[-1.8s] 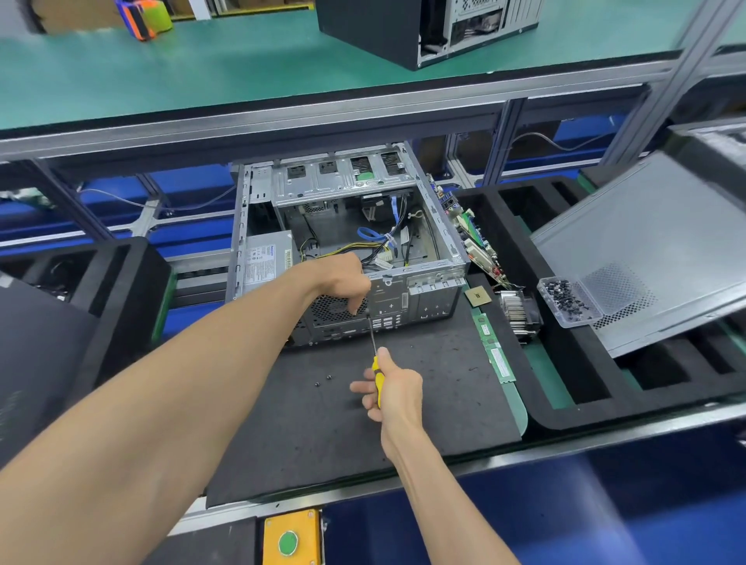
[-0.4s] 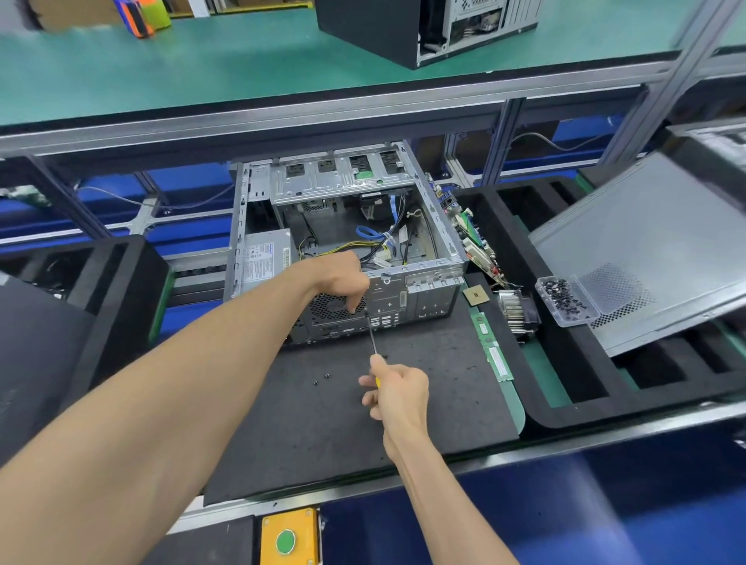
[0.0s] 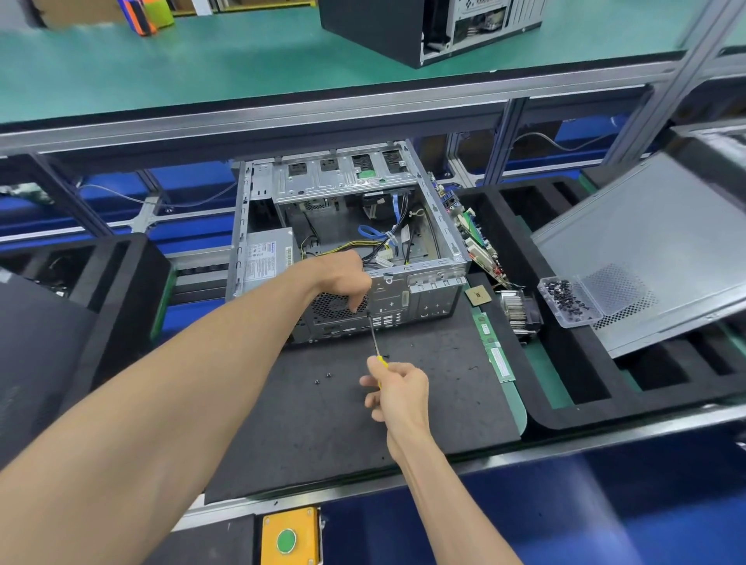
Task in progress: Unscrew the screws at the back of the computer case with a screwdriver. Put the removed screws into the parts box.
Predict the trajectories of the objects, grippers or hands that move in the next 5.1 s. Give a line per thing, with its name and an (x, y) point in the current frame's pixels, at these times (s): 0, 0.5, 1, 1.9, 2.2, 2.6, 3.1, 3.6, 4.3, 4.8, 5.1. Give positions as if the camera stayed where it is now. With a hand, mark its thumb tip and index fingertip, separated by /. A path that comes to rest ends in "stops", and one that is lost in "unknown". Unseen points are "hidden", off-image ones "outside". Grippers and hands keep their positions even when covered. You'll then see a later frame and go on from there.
yellow-handled screwdriver: (382, 363) (389, 363) (396, 339) (421, 343) (436, 366) (429, 355) stops
small black screws: (323, 379) (323, 379) (323, 379) (323, 379) (323, 379) (323, 379) (364, 354) (408, 328) hidden hidden hidden
left hand: (354, 307)/(347, 296) (352, 307)/(347, 297) (349, 308)/(347, 293) (360, 299)/(374, 276) (366, 280)/(372, 258) (321, 387)/(324, 369) (322, 363)/(324, 364) (402, 327)/(410, 322) (591, 281)/(595, 281) (552, 231)/(560, 228) (433, 191)/(433, 196)
right hand: (374, 360)/(377, 369) (377, 356)/(379, 363) (379, 327)/(373, 337) (416, 351)/(420, 345) (397, 359)/(398, 349) (391, 357)/(380, 345) (354, 348)/(345, 334) (412, 325)/(403, 324) (599, 284)/(590, 284) (560, 233)/(549, 232) (445, 181)/(440, 180)

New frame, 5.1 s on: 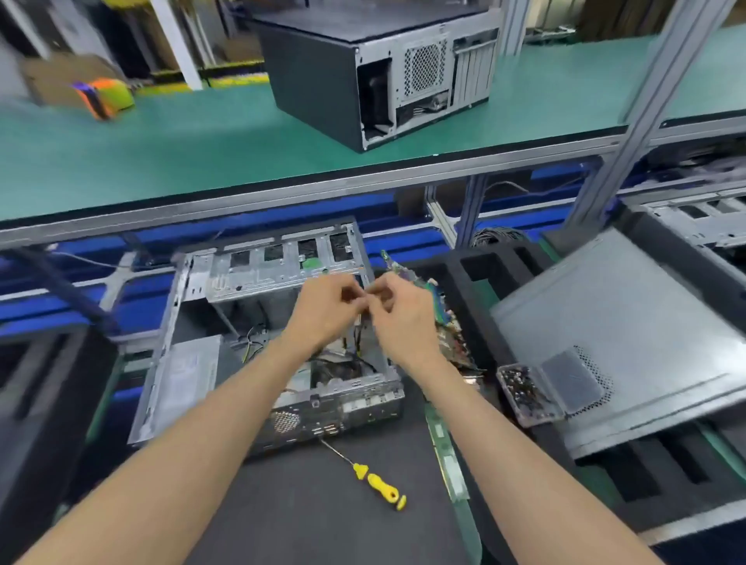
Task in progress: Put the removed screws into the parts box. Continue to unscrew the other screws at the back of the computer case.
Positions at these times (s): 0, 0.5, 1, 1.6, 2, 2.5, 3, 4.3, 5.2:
yellow-handled screwdriver: (369, 476) (369, 476) (369, 476) (369, 476) (369, 476) (369, 476) (369, 476) (369, 476) (276, 503)
black cooling fan: (340, 373) (322, 372) (310, 363) (337, 298) (452, 289) (505, 308) (494, 312) (496, 333) (496, 333)
left hand: (364, 300)/(364, 305) (314, 362)/(313, 361) (295, 353)/(287, 353) (339, 251)/(317, 255) (431, 255)/(439, 254) (467, 252)/(472, 252) (432, 256)/(444, 261) (268, 402)/(273, 404) (229, 440)/(232, 407)
right hand: (372, 294)/(367, 293) (334, 360)/(337, 358) (332, 348)/(337, 347) (354, 300)/(340, 303) (472, 305)/(462, 302) (514, 311)/(507, 309) (489, 320)/(480, 312) (297, 404)/(303, 405) (278, 505)/(283, 516)

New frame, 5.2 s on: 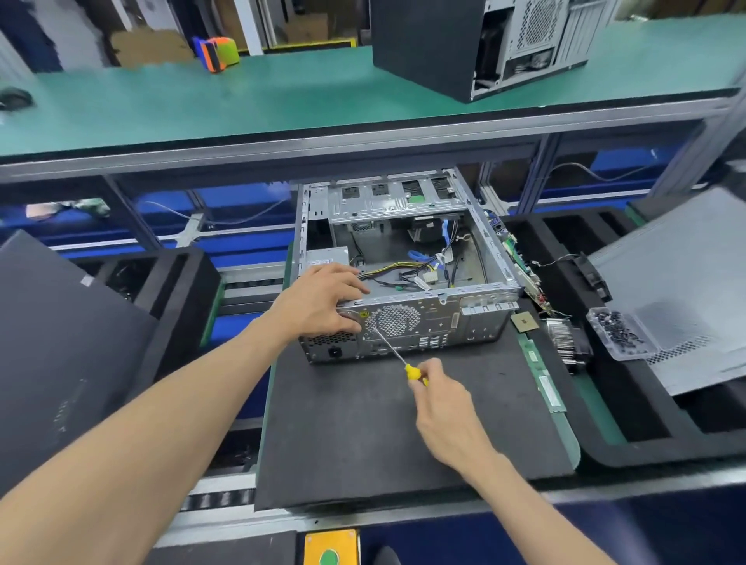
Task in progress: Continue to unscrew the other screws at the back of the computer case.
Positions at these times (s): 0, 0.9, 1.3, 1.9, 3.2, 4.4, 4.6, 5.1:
yellow-handled screwdriver: (414, 373) (366, 372) (360, 378) (358, 361) (359, 378) stops
left hand: (364, 327)/(362, 303) (359, 319)/(362, 305) (357, 321)/(364, 303) (359, 325)/(345, 311) (362, 323)/(360, 306) stops
right hand: (414, 377)/(419, 385) (369, 369)/(363, 390) (364, 373)/(342, 372) (357, 359)/(348, 357) (352, 360)/(351, 374) (349, 371)/(354, 378) (366, 361)/(349, 377) (370, 363)/(347, 381)

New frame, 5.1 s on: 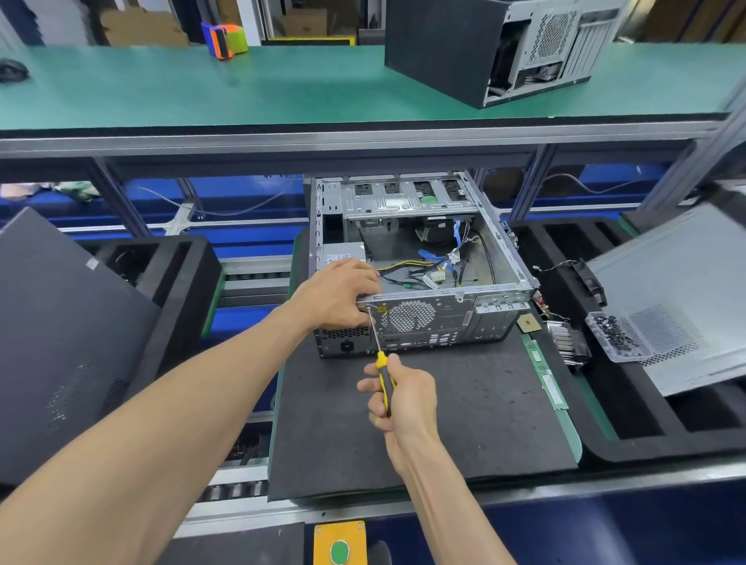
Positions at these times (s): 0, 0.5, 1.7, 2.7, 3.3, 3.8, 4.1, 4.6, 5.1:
yellow-handled screwdriver: (382, 367) (386, 365) (385, 361) (390, 366) (345, 361) (336, 358) (337, 357) (334, 358) (327, 374)
left hand: (374, 317)/(372, 300) (364, 312)/(369, 305) (365, 315)/(365, 314) (343, 388)/(346, 384) (290, 282)/(288, 290) (334, 251)/(338, 241) (331, 252)/(333, 239) stops
right hand: (389, 356)/(367, 373) (377, 360)/(379, 369) (370, 358)/(382, 364) (380, 368)/(382, 372) (347, 368)/(331, 376) (340, 366)/(323, 372) (339, 364)/(323, 372) (333, 362)/(319, 375) (323, 364)/(304, 371)

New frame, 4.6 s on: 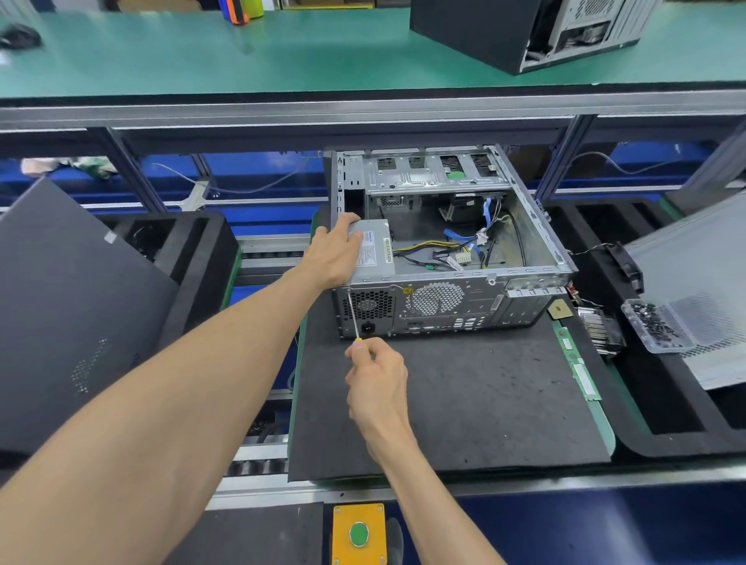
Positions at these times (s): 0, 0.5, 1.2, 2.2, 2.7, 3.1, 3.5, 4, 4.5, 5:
yellow-handled screwdriver: (358, 340) (351, 356) (347, 352) (353, 353) (350, 358) (353, 350) (354, 349) (354, 353) stops
right hand: (358, 344)/(343, 357) (347, 346)/(326, 353) (348, 335)/(320, 338) (351, 333)/(331, 351) (344, 333)/(331, 355) (336, 336)/(337, 352) (333, 342)/(338, 354) (341, 335)/(340, 351) (356, 335)/(336, 355) (362, 342)/(336, 359)

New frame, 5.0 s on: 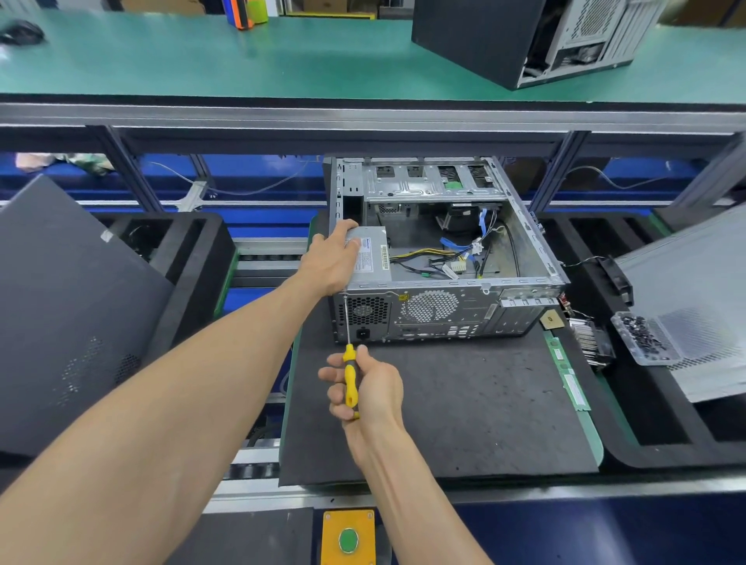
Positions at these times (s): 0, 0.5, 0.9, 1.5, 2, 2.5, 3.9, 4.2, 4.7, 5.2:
yellow-handled screwdriver: (350, 361) (350, 361) (352, 360) (362, 355) (377, 367) (348, 380) (348, 390) (346, 391) (339, 390) (332, 390)
left hand: (353, 233)/(354, 220) (338, 234)/(343, 222) (316, 292)/(329, 308) (351, 300)/(348, 304) (339, 356)/(342, 359) (338, 350)/(350, 340) (347, 345)/(352, 358) (348, 347)/(349, 358) (338, 354)/(349, 355) (347, 353)/(350, 360)
right hand: (358, 348)/(331, 364) (352, 351)/(333, 367) (352, 348)/(338, 364) (333, 350)/(337, 360) (372, 372)/(366, 375) (352, 383)/(337, 392) (350, 388)/(334, 398) (334, 393)/(330, 404) (326, 401)/(327, 406) (316, 402)/(325, 404)

